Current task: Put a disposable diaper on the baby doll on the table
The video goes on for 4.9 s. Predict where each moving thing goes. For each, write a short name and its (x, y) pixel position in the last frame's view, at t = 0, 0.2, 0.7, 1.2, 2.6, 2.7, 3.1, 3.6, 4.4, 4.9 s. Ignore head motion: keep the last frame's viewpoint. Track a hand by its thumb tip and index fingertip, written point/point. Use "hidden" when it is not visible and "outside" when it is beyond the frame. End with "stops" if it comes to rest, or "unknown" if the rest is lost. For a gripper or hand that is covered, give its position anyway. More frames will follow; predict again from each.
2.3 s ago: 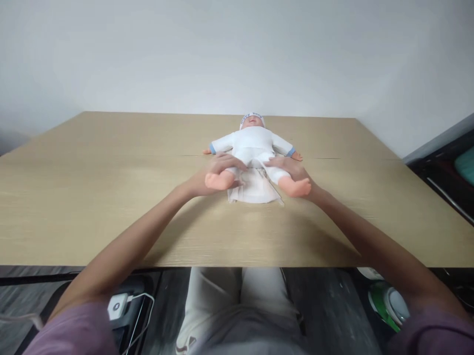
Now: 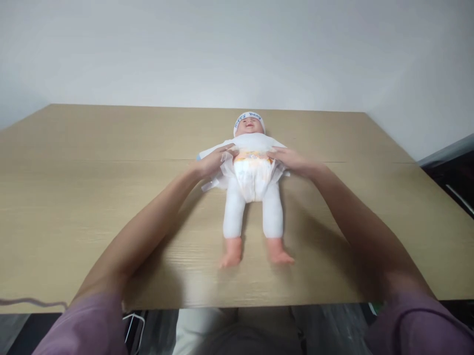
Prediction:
white disposable diaper: (253, 176) (255, 188) (257, 192) (251, 190) stops
left hand: (241, 156)/(238, 157) (240, 165)/(237, 168) (280, 174)/(275, 168) (274, 182)/(273, 171) (279, 191)/(277, 164) (275, 189)/(276, 164) (271, 187)/(277, 160) (218, 187)/(215, 175) (236, 160)/(228, 174) (235, 165)/(228, 169)
right hand: (264, 153)/(265, 158) (271, 173)/(269, 163) (288, 185)/(292, 185) (285, 184)/(294, 185) (268, 164)/(281, 176) (261, 164)/(270, 175) (268, 198)/(260, 172) (273, 194)/(264, 176) (225, 178)/(223, 153) (235, 167)/(228, 159)

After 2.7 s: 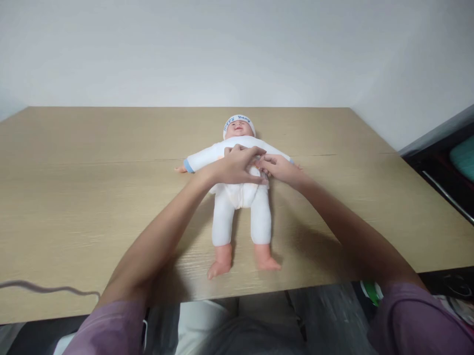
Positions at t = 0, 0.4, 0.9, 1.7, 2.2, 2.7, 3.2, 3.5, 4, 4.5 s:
left hand: (266, 182)/(266, 159) (263, 181)/(267, 155) (211, 184)/(208, 173) (227, 156)/(220, 171) (226, 161)/(220, 166) (233, 203)/(229, 205) (242, 209)/(234, 205) (242, 207)/(232, 211) (238, 206)/(236, 205) (236, 203)/(227, 192)
right hand: (252, 159)/(262, 169) (260, 192)/(251, 167) (264, 187)/(255, 170) (217, 175)/(214, 150) (227, 163)/(219, 156) (243, 196)/(236, 196) (254, 205)/(260, 206) (254, 210)/(253, 208) (252, 212)/(253, 208) (257, 201)/(265, 192)

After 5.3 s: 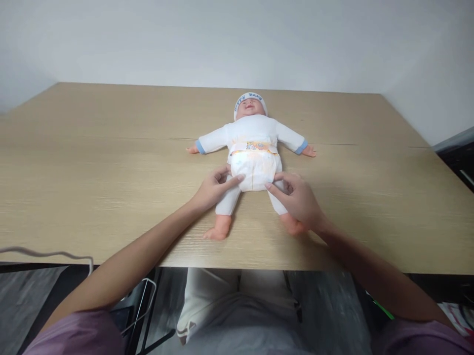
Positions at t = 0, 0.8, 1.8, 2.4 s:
baby doll in white outfit: (253, 152) (253, 155) (273, 191) outside
white disposable diaper: (254, 168) (256, 169) (284, 202) outside
left hand: (245, 177)/(240, 180) (226, 147)/(222, 130) (228, 185)/(211, 174) outside
right hand: (267, 185)/(270, 186) (285, 151)/(290, 136) (291, 164)/(289, 151) (271, 304)/(264, 293)

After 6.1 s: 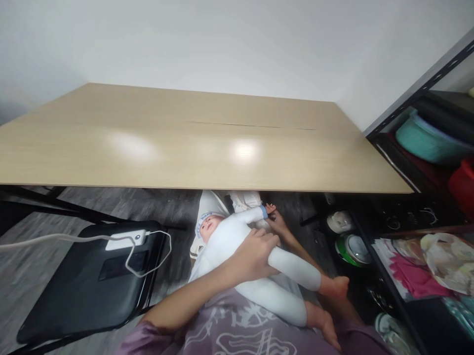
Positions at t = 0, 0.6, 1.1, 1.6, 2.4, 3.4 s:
baby doll in white outfit: (244, 255) (243, 257) (237, 259) (245, 262) (261, 204) (252, 139)
left hand: (277, 270)/(277, 252) (274, 270)/(278, 252) (261, 292)/(268, 263) (207, 268)/(198, 244) (226, 188)/(219, 176) (227, 129)/(216, 126)
right hand: (261, 216)/(260, 209) (261, 222)/(257, 205) (233, 221)/(231, 217) (253, 217)/(246, 206) (295, 187)/(300, 184) (272, 133)/(281, 135)

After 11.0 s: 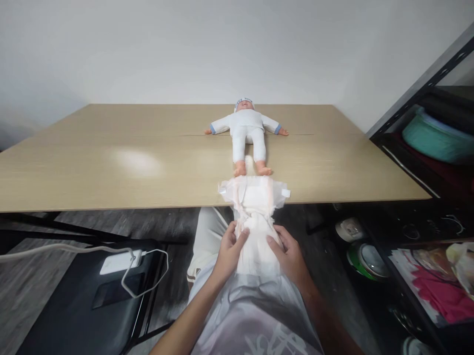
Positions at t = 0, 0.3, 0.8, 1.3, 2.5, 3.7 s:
baby doll in white outfit: (247, 128) (247, 128) (247, 128) (247, 128) (245, 124) (236, 106)
white disposable diaper: (256, 222) (257, 224) (258, 221) (256, 213) (252, 196) (242, 155)
left hand: (251, 227)/(248, 226) (251, 229)/(249, 228) (253, 228)/(251, 227) (234, 213)/(234, 208) (261, 142)/(266, 130) (245, 94)/(245, 87)
right hand: (267, 236)/(266, 231) (276, 233)/(274, 225) (258, 217)/(254, 203) (240, 204)/(240, 185) (243, 198)/(237, 176) (237, 136)/(235, 133)

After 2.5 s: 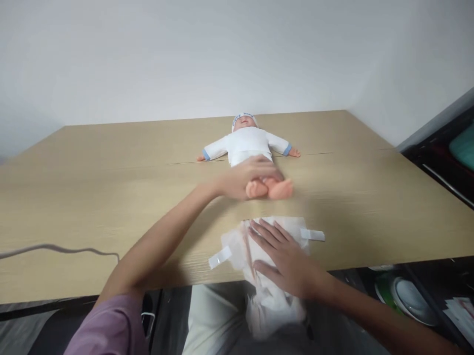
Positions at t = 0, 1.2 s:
baby doll in white outfit: (250, 155) (239, 139)
white disposable diaper: (268, 264) (248, 188)
left hand: (277, 185)/(282, 167) (253, 131)/(253, 117)
right hand: (256, 263)/(245, 232) (240, 165)/(237, 158)

